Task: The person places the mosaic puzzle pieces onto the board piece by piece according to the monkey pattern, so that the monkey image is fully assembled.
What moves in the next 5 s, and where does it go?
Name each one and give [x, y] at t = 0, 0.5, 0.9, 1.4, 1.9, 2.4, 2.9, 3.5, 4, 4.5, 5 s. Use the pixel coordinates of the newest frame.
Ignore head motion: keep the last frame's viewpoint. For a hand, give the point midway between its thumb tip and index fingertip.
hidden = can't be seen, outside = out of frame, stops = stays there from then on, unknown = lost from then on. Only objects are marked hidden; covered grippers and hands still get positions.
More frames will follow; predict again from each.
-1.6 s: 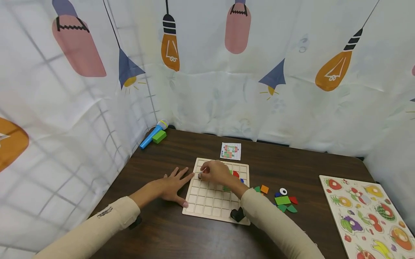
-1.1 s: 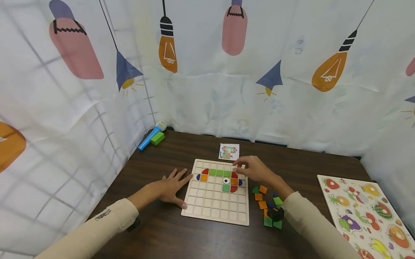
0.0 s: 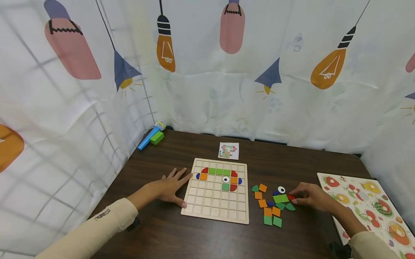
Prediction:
red quarter-circle tile: [291, 198] [291, 197] [291, 197] [290, 197] [291, 196] [256, 186] [213, 184] [205, 184] stops
right hand: [287, 200] [287, 199] [287, 199] [286, 199] [284, 199] [249, 187] [205, 188] [198, 188] [197, 187] [198, 186] [209, 181]

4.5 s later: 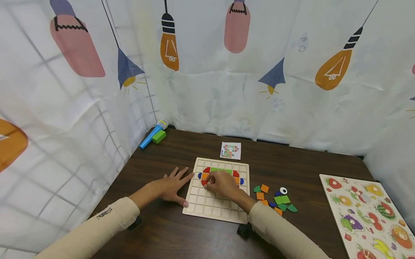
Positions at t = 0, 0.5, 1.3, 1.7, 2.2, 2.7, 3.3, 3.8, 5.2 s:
light green square tile: [286, 199] [286, 199] [286, 199] [286, 200] [286, 199] [287, 199] [284, 192] [247, 186] [212, 184]
right hand: [200, 186] [211, 181] [277, 198] [282, 202] [282, 202] [281, 201] [275, 194] [239, 190] [214, 181]

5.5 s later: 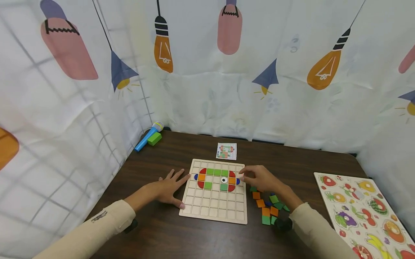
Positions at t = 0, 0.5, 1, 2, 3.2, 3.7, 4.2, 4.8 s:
round eye tile: [278, 188] [278, 188] [281, 189] [273, 186] [213, 176] [210, 178] stops
right hand: [235, 178] [273, 187] [274, 191] [264, 187] [204, 179] [202, 180] [202, 180] [222, 172]

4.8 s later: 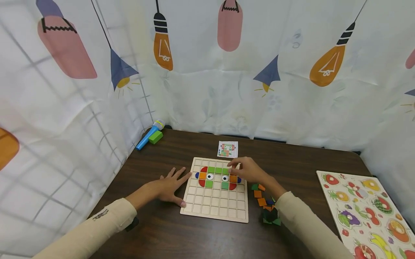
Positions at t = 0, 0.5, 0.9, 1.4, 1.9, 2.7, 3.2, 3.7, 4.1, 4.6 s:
orange square tile: [262, 187] [262, 187] [263, 186] [263, 186] [259, 184] [219, 193] [208, 192] stops
right hand: [223, 171] [253, 184] [257, 187] [256, 189] [250, 186] [212, 196] [201, 195] [201, 195] [203, 195] [226, 190]

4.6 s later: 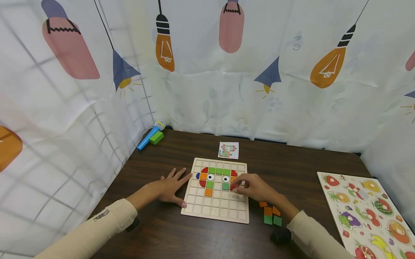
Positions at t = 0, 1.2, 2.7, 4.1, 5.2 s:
orange square tile: hidden [257, 195] [239, 193] [216, 193] [217, 193]
right hand: [227, 191] [250, 197] [228, 198] [209, 196] [217, 191]

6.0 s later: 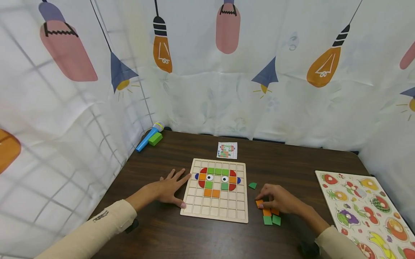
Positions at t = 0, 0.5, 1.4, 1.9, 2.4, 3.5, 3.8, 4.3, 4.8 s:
orange square tile: [259, 204] [260, 204] [251, 197] [227, 202] [215, 203] stops
right hand: [252, 206] [251, 207] [240, 201] [217, 207] [207, 206] [225, 202] [246, 207] [256, 213] [255, 212]

